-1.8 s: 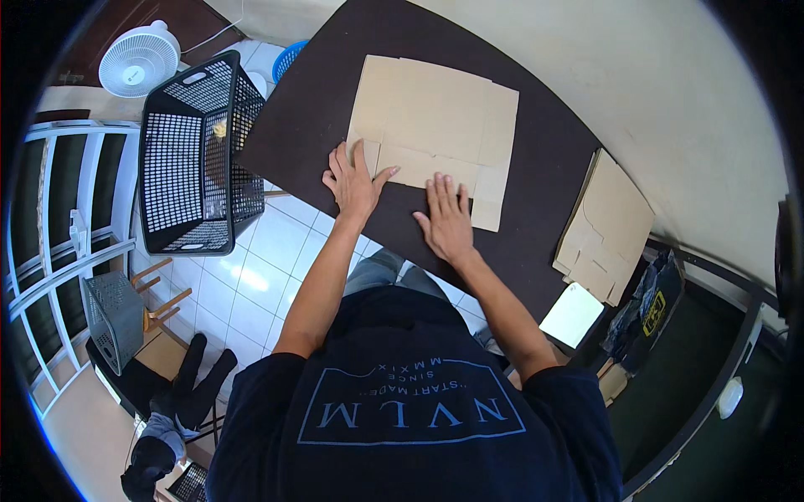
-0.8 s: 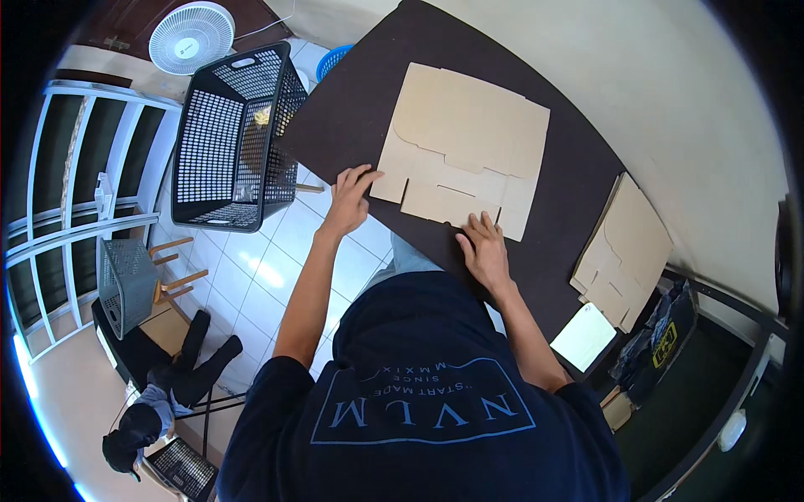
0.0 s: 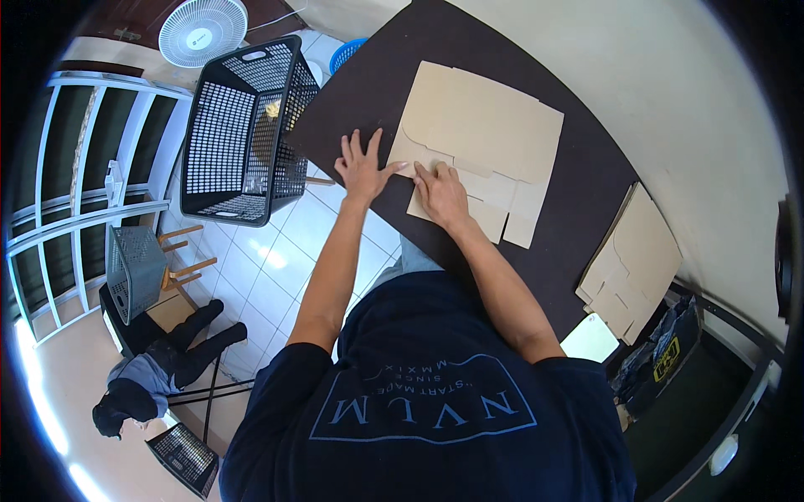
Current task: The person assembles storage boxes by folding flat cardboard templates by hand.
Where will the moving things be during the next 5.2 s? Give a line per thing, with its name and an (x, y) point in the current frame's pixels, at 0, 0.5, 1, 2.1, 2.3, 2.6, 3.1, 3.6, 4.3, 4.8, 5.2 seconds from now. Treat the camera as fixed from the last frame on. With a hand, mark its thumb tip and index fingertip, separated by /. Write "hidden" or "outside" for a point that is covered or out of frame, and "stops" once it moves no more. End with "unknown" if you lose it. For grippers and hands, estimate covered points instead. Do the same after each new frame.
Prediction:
brown cardboard box template: (477, 143) (482, 146) (477, 147) (474, 147) (474, 145) (476, 141) (505, 121) (482, 164) (471, 155) stops
left hand: (404, 165)/(377, 131) (425, 165)/(424, 148) (493, 231)/(505, 210) (458, 184)/(447, 176) (417, 214)/(405, 211) (432, 209)/(409, 201) (416, 165)/(398, 147) (367, 134)/(354, 119) (419, 213)/(410, 207) (402, 180)/(393, 154) (403, 180)/(392, 156)
right hand: (418, 181)/(418, 165) (495, 232)/(492, 206) (516, 216)/(529, 199) (512, 176)/(514, 150) (511, 176)/(513, 153) (527, 148)/(524, 131) (645, 116)/(646, 115) (597, 199)/(607, 201) (466, 216)/(467, 204) (425, 223)/(439, 187) (487, 155)/(502, 135)

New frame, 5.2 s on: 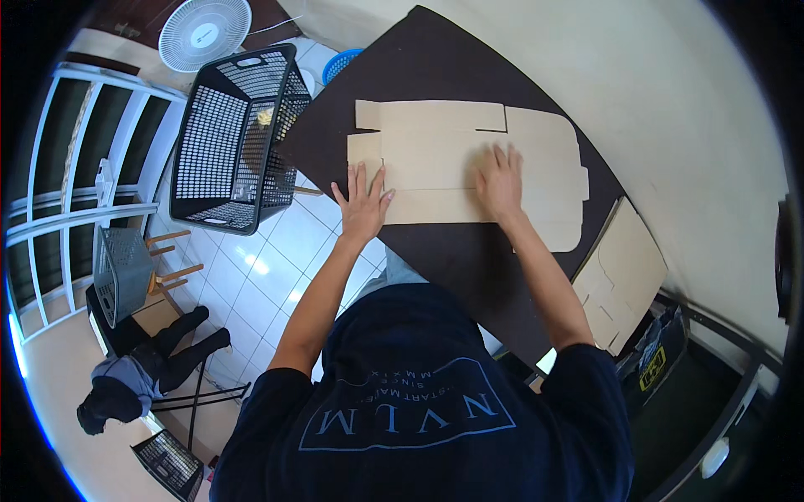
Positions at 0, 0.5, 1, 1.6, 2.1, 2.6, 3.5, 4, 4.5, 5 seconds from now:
brown cardboard box template: (460, 163) (450, 170) (462, 179) (457, 180) (464, 175) stops
left hand: (390, 193)/(380, 168) (388, 197)/(376, 170) (381, 175)/(386, 150) (384, 173)/(384, 148) (386, 118)/(379, 97) (438, 150)/(436, 123) (456, 217)/(454, 203) (450, 252)/(460, 224) (439, 250)/(462, 228) (453, 249)/(461, 227)
right hand: (474, 169)/(490, 149) (427, 126)/(426, 119) (389, 165)/(404, 140) (460, 153)/(478, 131) (499, 130)/(504, 128) (440, 119)/(462, 106) (519, 254)/(515, 250) (466, 246)/(472, 226) (454, 253)/(474, 234) (548, 243)/(548, 249)

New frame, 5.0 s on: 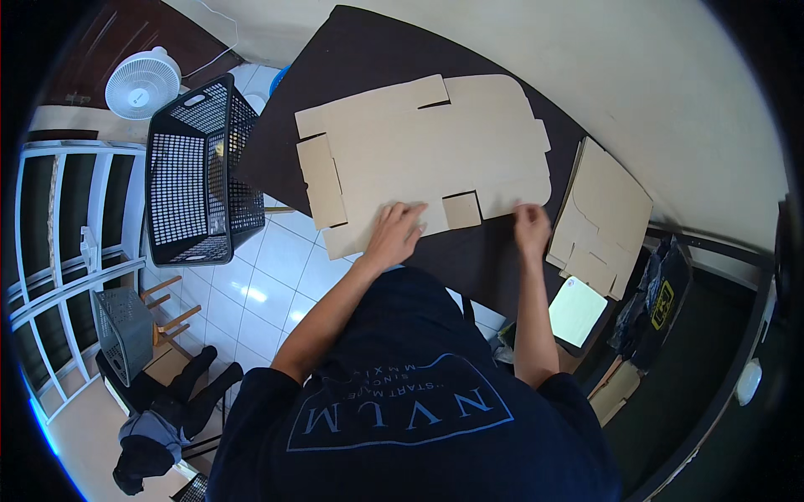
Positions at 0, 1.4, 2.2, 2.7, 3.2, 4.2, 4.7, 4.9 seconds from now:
brown cardboard box template: (417, 157) (396, 156) (357, 178) (357, 177) (358, 173) (384, 169) stops
left hand: (422, 229)/(426, 206) (376, 160)/(367, 140) (319, 205)/(296, 205) (324, 206)/(293, 207) (328, 205)/(294, 207) (380, 182)/(351, 179) (373, 191)/(353, 182) (393, 224)/(387, 211)
right hand: (520, 202)/(521, 208) (426, 241)/(432, 214) (370, 154)/(391, 125) (368, 162)/(393, 133) (377, 190)/(406, 161) (418, 172)/(438, 148) (423, 191)/(443, 159) (431, 200)/(449, 164)

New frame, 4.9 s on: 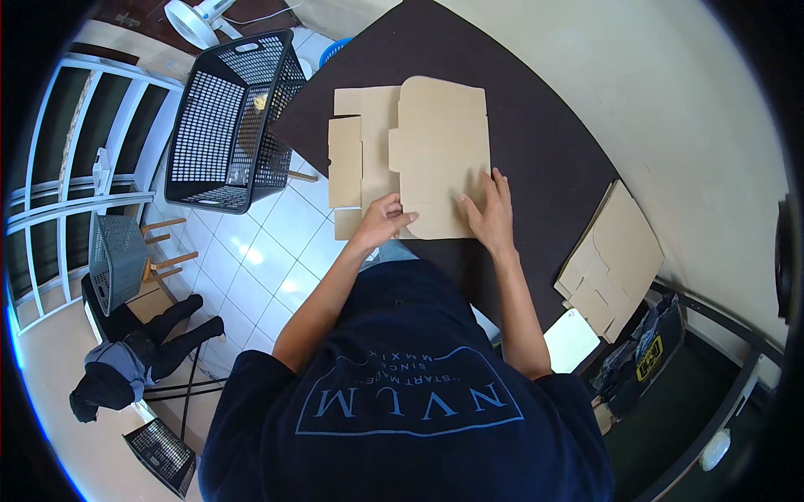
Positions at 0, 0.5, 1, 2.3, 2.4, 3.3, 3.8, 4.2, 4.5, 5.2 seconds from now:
brown cardboard box template: (420, 161) (453, 155) (446, 156) (442, 148) (443, 147) (438, 154) (432, 155) (432, 150) stops
left hand: (417, 215)/(413, 201) (476, 239)/(486, 204) (363, 232)/(392, 203) (460, 224)/(473, 195) (466, 225)/(476, 196) (472, 135)/(471, 126) (468, 122)/(469, 99) (471, 154)/(480, 132) (468, 154)/(478, 131) (478, 167)/(487, 142)
right hand: (459, 201)/(484, 171) (569, 206)/(574, 197) (549, 242)/(550, 219) (460, 211)/(481, 186) (468, 217)/(489, 192) (545, 143)/(560, 139) (549, 126)/(546, 137) (494, 137)/(508, 134) (478, 135)/(495, 122) (539, 189)/(559, 185)

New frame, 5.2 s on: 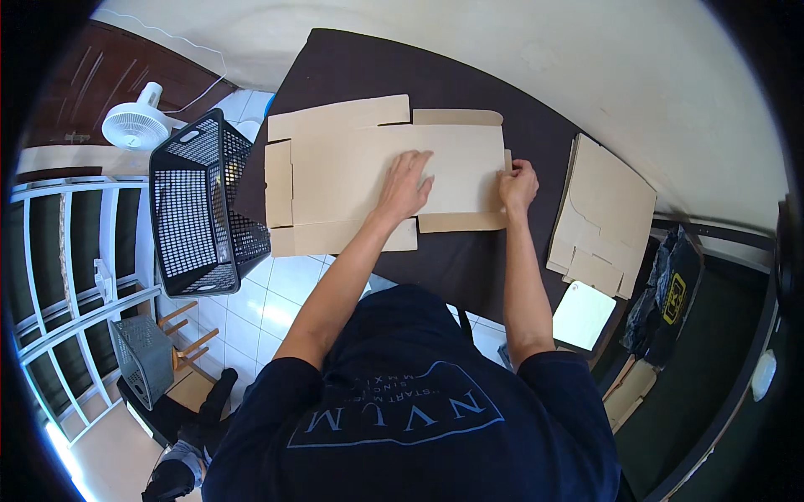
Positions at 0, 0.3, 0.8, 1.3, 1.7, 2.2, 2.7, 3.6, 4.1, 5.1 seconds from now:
brown cardboard box template: (382, 173) (382, 176) (380, 174) (375, 173) (382, 178) (379, 163) (393, 157) (384, 155) stops
left hand: (429, 179)/(428, 151) (432, 204)/(433, 180) (401, 185)/(400, 166) (287, 203)/(267, 196) (333, 259)/(340, 252) (407, 279)/(412, 277) (317, 268)/(330, 243) (369, 249)/(368, 242) (371, 261)/(369, 236) (370, 277)/(365, 270)
right hand: (501, 174)/(520, 162) (500, 167)/(507, 157) (493, 171)/(504, 160) (507, 160)/(516, 153) (484, 73)/(486, 68) (400, 95)/(395, 69) (480, 241)/(473, 222) (425, 251)/(430, 222) (428, 256)/(431, 233) (426, 243)/(425, 236)

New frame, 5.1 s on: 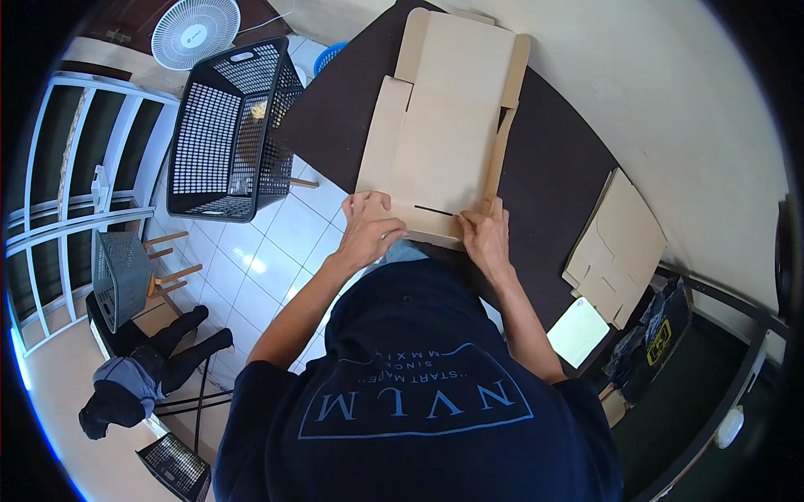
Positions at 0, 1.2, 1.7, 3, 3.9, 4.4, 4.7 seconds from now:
brown cardboard box template: (447, 131) (445, 128) (448, 128) (449, 118) (437, 157) stops
left hand: (401, 237)/(399, 230) (365, 196)/(376, 182) (379, 192)/(389, 184) (422, 214)/(424, 207) (391, 155)/(388, 146) (401, 147)/(398, 151) (399, 145)/(395, 148)
right hand: (465, 219)/(465, 213) (461, 238)/(462, 232) (467, 232)/(469, 223) (443, 214)/(436, 206) (475, 157)/(476, 164) (501, 127)/(511, 137) (499, 119)/(499, 120)

